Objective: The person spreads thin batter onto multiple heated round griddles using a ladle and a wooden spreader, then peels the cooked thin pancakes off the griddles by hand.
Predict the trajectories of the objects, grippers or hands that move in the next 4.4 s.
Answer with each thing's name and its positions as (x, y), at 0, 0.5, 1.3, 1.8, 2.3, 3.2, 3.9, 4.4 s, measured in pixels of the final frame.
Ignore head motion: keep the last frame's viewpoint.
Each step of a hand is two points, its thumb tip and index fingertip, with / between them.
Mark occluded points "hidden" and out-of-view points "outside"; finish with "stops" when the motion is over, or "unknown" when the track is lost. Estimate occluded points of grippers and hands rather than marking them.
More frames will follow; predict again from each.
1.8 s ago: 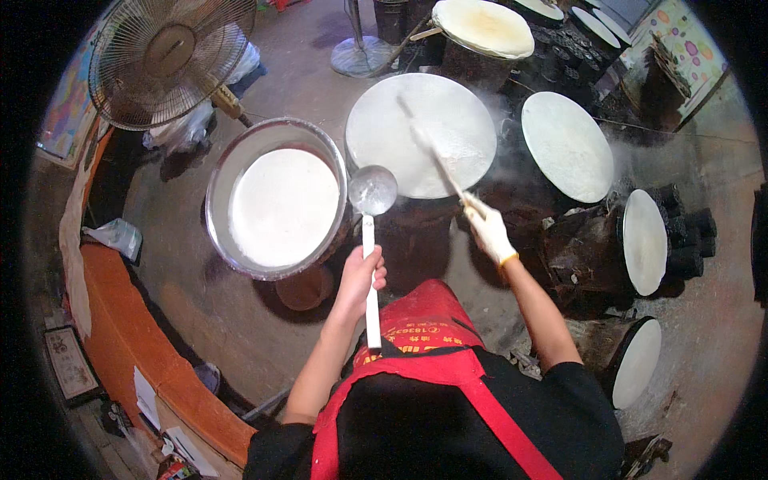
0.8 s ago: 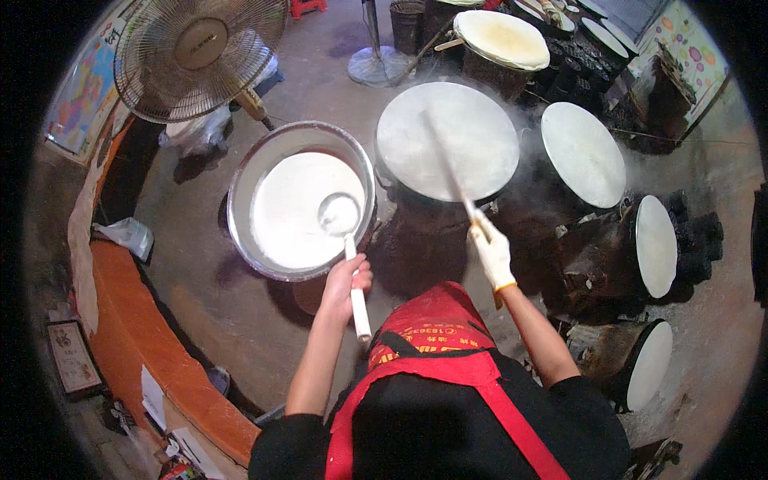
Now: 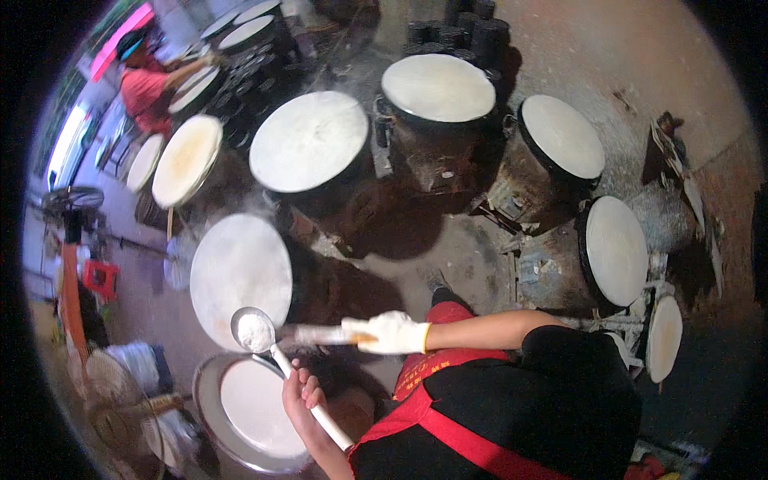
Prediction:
metal ladle with white handle: (282, 362) (375, 221) (325, 161) (324, 155) (330, 153) (331, 155) (327, 179) (327, 188)
long wooden spreader: (336, 335) (395, 119) (318, 174) (327, 168) (333, 164) (338, 164) (335, 192) (347, 186)
thin round pancake: (438, 88) (438, 88) (438, 88) (438, 88) (438, 88) (427, 64) (354, 14) (249, 53)
left hand: (291, 371)/(294, 364) (374, 230)/(385, 222) (329, 162)/(337, 162) (326, 160)/(336, 157) (330, 157)/(340, 153) (330, 159)/(341, 154) (334, 177)/(336, 176) (334, 186)/(335, 185)
right hand: (364, 343)/(351, 326) (440, 148)/(445, 150) (382, 129)/(389, 128) (384, 122)/(390, 121) (392, 72)/(386, 76) (441, 21)/(442, 22) outside (263, 66)/(265, 65)

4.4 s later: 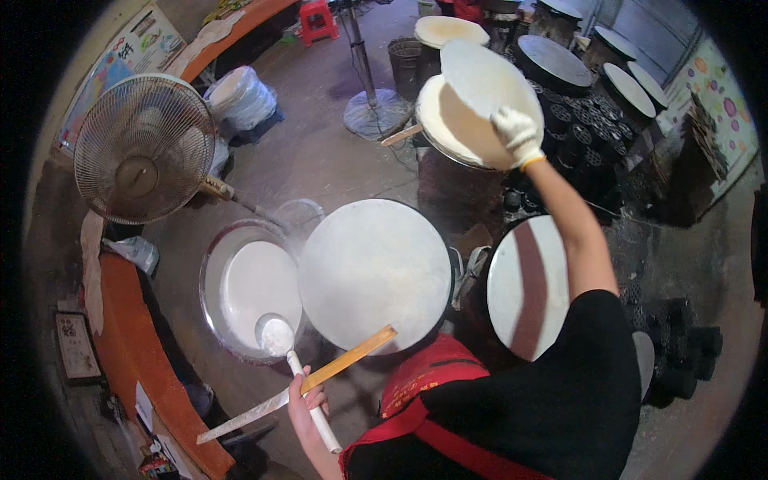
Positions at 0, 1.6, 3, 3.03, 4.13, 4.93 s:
metal ladle with white handle: (295, 366) (281, 314) (204, 356) (209, 364) (525, 452) outside
long wooden spreader: (300, 386) (271, 307) (385, 378) (402, 392) (489, 479) (520, 448)
thin round pancake: (490, 94) (337, 137) stops
left hand: (296, 374)/(306, 369) (283, 313)/(282, 317) (201, 353)/(209, 364) (206, 363)/(214, 373) (516, 457)/(522, 450) outside
right hand: (498, 122)/(500, 123) (300, 335)/(291, 317) (392, 443)/(402, 431) (396, 449)/(408, 440) outside (505, 448)/(519, 444)

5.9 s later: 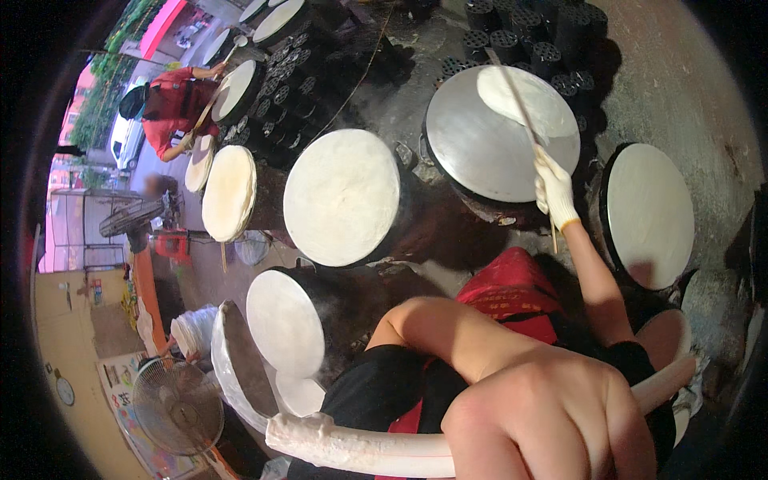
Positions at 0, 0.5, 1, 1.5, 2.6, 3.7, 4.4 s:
metal ladle with white handle: (372, 451) (642, 432) (706, 388) (739, 310) (337, 335) (381, 305) (453, 281)
long wooden spreader: (530, 134) (524, 141) (532, 149) (550, 130) (438, 160) (526, 213) (581, 169)
right hand: (542, 163)/(540, 150) (553, 173)/(544, 159) (573, 168)/(559, 159) (583, 149)/(569, 143) (448, 180)/(439, 178) (533, 238)/(528, 226) (594, 189)/(584, 188)

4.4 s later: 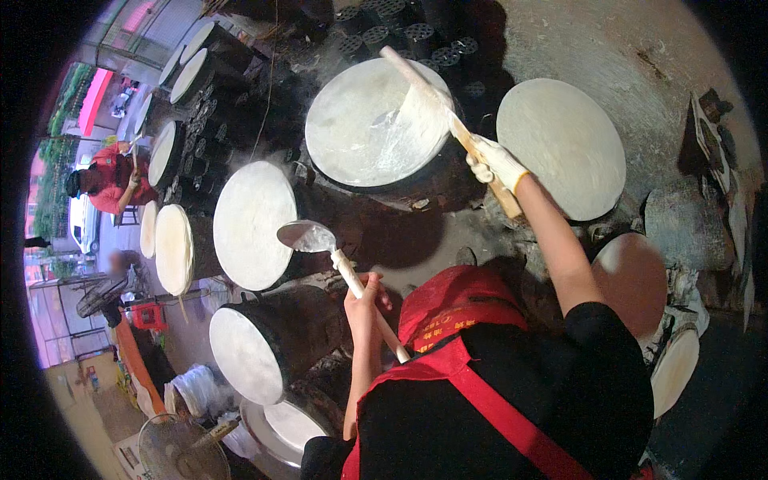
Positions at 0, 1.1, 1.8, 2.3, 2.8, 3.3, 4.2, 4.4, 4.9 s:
metal ladle with white handle: (346, 274) (351, 251) (340, 186) (330, 238) (307, 271) (254, 242) (326, 233) (399, 273) (521, 318)
long wooden spreader: (454, 126) (437, 135) (427, 171) (442, 161) (277, 300) (247, 257) (385, 183) (554, 252) (604, 250)
thin round pancake: (628, 286) (628, 286) (628, 286) (628, 286) (628, 286) (628, 286) (628, 286) (628, 286) (611, 321)
left hand: (372, 273)/(377, 276) (348, 255)/(363, 256) (344, 178)/(357, 178) (332, 234)/(343, 236) (308, 272)/(320, 270) (254, 241)/(265, 237) (320, 225)/(338, 240) (387, 269)/(406, 274) (514, 322)/(526, 323)
right hand: (473, 140)/(465, 144) (452, 158)/(449, 147) (444, 194)/(439, 184) (463, 202)/(465, 184) (328, 264)/(332, 261) (327, 168)/(337, 165) (401, 263)/(408, 260) (536, 307)/(542, 310) (598, 298)/(595, 303)

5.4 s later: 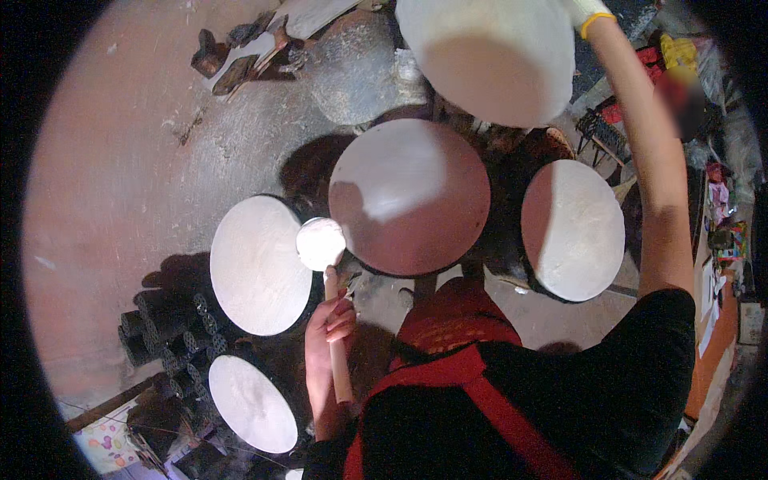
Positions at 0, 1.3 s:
metal ladle with white handle: (331, 294) (442, 217)
thin round pancake: (486, 54) (537, 69)
left hand: (331, 300)/(342, 289) (449, 215)/(444, 209)
right hand: outside (532, 168)/(524, 176)

